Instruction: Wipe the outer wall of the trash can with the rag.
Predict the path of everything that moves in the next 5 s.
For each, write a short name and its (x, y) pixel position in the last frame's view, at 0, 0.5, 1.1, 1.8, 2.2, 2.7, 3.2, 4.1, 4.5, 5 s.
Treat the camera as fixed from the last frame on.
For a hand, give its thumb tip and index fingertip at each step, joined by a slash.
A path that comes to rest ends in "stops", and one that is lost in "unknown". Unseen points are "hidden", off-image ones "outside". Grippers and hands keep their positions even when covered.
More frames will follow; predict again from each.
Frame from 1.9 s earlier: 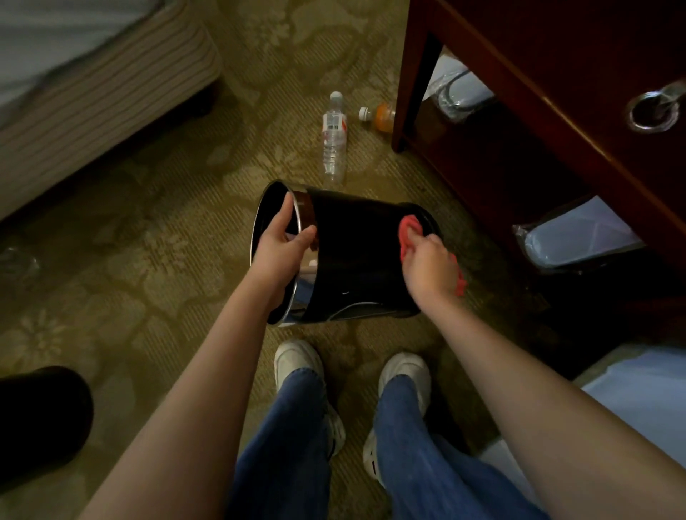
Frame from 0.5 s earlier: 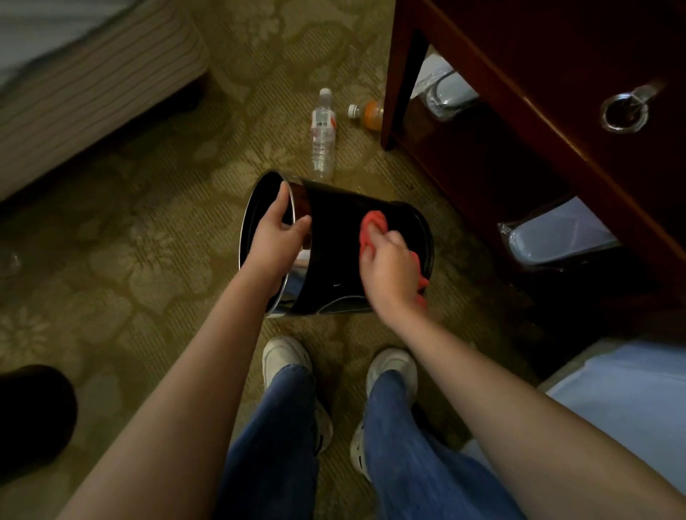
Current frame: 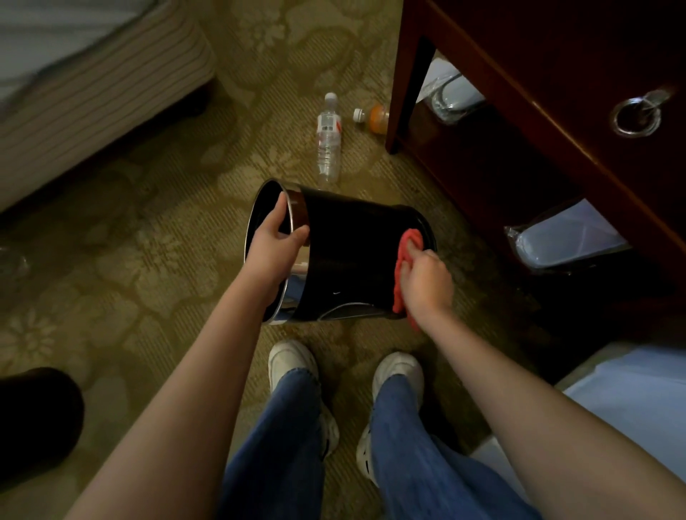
black trash can with chrome rim: (339, 254) (338, 253) (343, 249) (341, 249) (339, 251) (335, 250) (336, 248) (338, 243) (317, 277) (305, 281)
red rag: (407, 261) (376, 264) (383, 260) (403, 273) (350, 247) (365, 251) (376, 252) (379, 250) (345, 239) (340, 257)
left hand: (305, 226)/(286, 186) (303, 227)/(282, 190) (328, 221)/(305, 180) (319, 221)/(306, 183) (300, 216)/(309, 221) (297, 213)/(306, 217) (306, 204)/(306, 225) (311, 252)/(319, 229) (291, 265)/(299, 255) (296, 264)/(299, 262)
right hand: (409, 259)/(410, 237) (374, 247)/(370, 220) (383, 235)/(381, 212) (403, 253)/(403, 227) (316, 250)/(310, 221) (340, 254)/(334, 222) (375, 232)/(377, 208) (382, 226)/(382, 199) (348, 247)/(344, 221) (341, 274)/(338, 240)

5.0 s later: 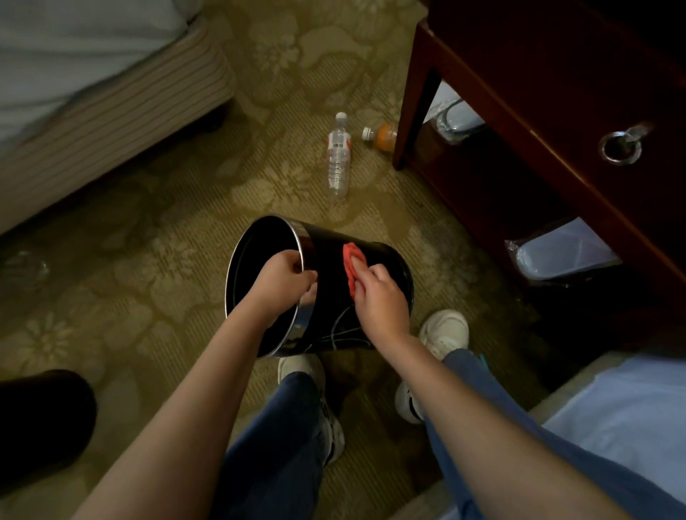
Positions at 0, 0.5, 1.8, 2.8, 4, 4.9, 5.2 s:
black trash can with chrome rim: (320, 287) (310, 287) (299, 287) stops
red rag: (353, 266) (336, 267) (339, 273) (331, 280) (354, 298) (343, 273) (293, 284)
left hand: (314, 271)/(316, 270) (288, 266)/(289, 258) (255, 269)/(238, 233) (261, 264)/(245, 228) (266, 262)/(251, 225) (264, 256)/(248, 224) (246, 260)/(234, 231)
right hand: (354, 281)/(351, 250) (337, 284)/(336, 251) (337, 285)/(337, 259) (329, 274)/(329, 248) (353, 275)/(356, 256) (339, 281)/(340, 256) (293, 283)/(291, 256)

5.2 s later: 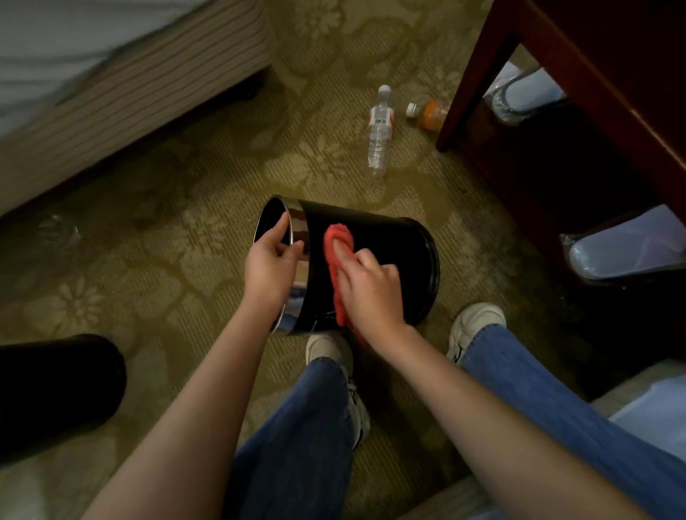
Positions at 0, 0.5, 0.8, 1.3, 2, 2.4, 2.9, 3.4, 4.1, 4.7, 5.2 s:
black trash can with chrome rim: (345, 267) (346, 267) (349, 267) (348, 265) (347, 262) (348, 263) (343, 266) (347, 262) (350, 259) (352, 249) (358, 243)
red rag: (341, 268) (334, 259) (395, 270) (349, 256) (389, 287) (339, 261) (352, 273) (412, 258) (380, 271) (358, 257) (385, 245)
left hand: (296, 239)/(283, 207) (300, 242)/(287, 208) (307, 241)/(292, 207) (317, 237)/(302, 204) (313, 229)/(298, 199) (299, 225)/(286, 202) (283, 230)/(269, 208) (312, 223)/(290, 199) (319, 215)/(296, 192) (331, 240)/(334, 230) (343, 229)/(352, 221)
right hand: (342, 267)/(340, 238) (313, 271)/(314, 238) (397, 262)/(398, 235) (353, 259)/(351, 228) (390, 270)/(395, 242) (318, 273)/(319, 240) (328, 285)/(329, 252) (400, 267)/(400, 239) (355, 283)/(356, 251) (360, 263)/(359, 231) (371, 256)/(378, 225)

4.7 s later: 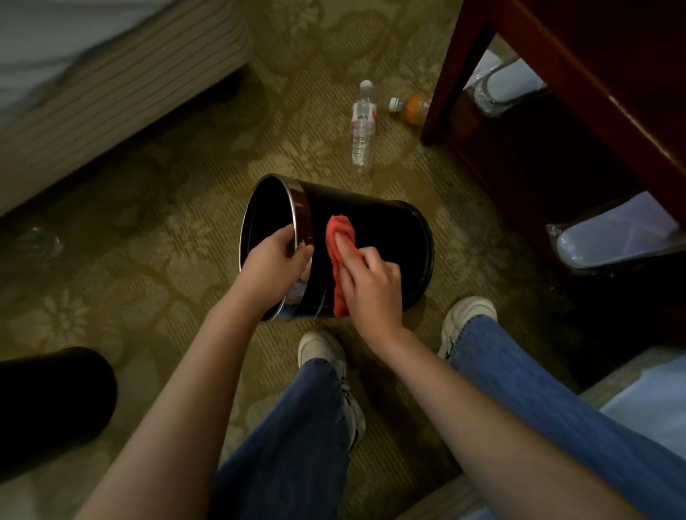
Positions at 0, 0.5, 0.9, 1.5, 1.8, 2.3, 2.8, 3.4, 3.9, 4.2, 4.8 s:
red rag: (341, 257) (367, 244) (400, 275) (376, 266) (368, 261) (394, 256) (378, 251) (381, 254) (367, 267) (368, 257) (356, 255)
left hand: (311, 242)/(315, 232) (323, 230)/(332, 221) (308, 232)/(314, 222) (282, 237)/(284, 223) (298, 229)/(303, 227) (292, 227)/(299, 233) (273, 239)/(282, 245) (269, 240)/(278, 241) (267, 241)/(275, 240) (287, 229)/(293, 232) (270, 241)/(276, 241)
right hand: (342, 263)/(340, 231) (354, 256)/(360, 224) (402, 258)/(405, 232) (378, 254)/(381, 225) (344, 271)/(342, 237) (376, 268)/(377, 238) (377, 255)/(381, 229) (379, 261)/(383, 238) (375, 258)/(375, 228) (347, 268)/(345, 234) (334, 261)/(330, 231)

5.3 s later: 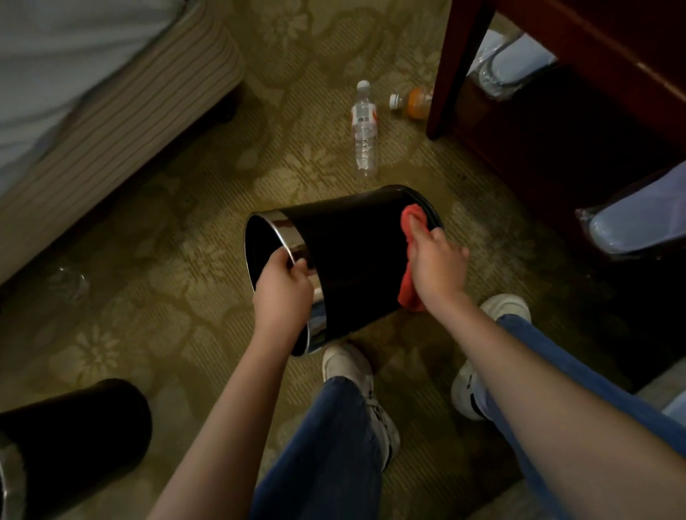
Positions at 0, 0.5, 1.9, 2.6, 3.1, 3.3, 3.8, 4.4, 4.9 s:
black trash can with chrome rim: (343, 267) (342, 266) (331, 267) (340, 264) (345, 263) (351, 255) (352, 230) (360, 238) (349, 286)
red rag: (414, 253) (372, 247) (396, 246) (404, 246) (407, 248) (423, 245) (392, 217) (411, 209) (388, 223)
left hand: (299, 258)/(307, 251) (300, 258)/(308, 256) (271, 266)/(280, 262) (292, 254)/(299, 245) (311, 247)/(315, 241) (319, 226)/(322, 226) (328, 223)/(319, 220) (353, 248)/(350, 273) (313, 254)/(315, 276)
right hand: (417, 240)/(415, 213) (371, 234)/(359, 211) (401, 240)/(394, 209) (408, 239)/(405, 209) (407, 226)/(395, 199) (424, 246)/(425, 220) (388, 235)/(392, 202) (410, 225)/(414, 192) (383, 234)/(386, 208)

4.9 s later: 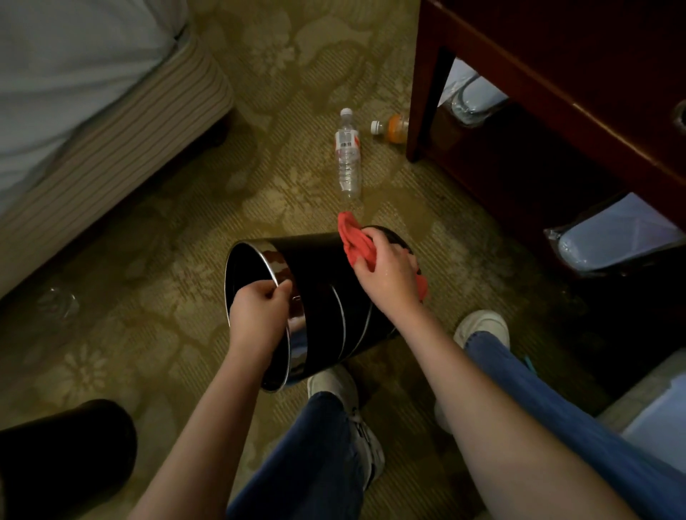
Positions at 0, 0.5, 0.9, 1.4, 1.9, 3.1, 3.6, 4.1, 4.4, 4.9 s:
black trash can with chrome rim: (323, 307) (310, 301) stops
red rag: (362, 246) (402, 241) (335, 266) (348, 279) (357, 273) (350, 261) (321, 280) (318, 287) (387, 271) (336, 266)
left hand: (288, 276)/(291, 297) (274, 271)/(283, 290) (270, 275)/(281, 292) (273, 274)/(280, 297) (275, 274)/(278, 294) (274, 279)/(276, 304) (266, 281)/(269, 306) (267, 280)/(271, 303) (265, 280)/(271, 298) (259, 275)/(266, 293)
right hand: (357, 256)/(361, 231) (400, 236)/(419, 203) (337, 267)/(337, 255) (320, 294)/(319, 256) (344, 292)/(339, 259) (348, 275)/(337, 247) (295, 285)/(285, 261) (282, 290)/(275, 264) (386, 282)/(385, 255) (339, 287)/(331, 255)

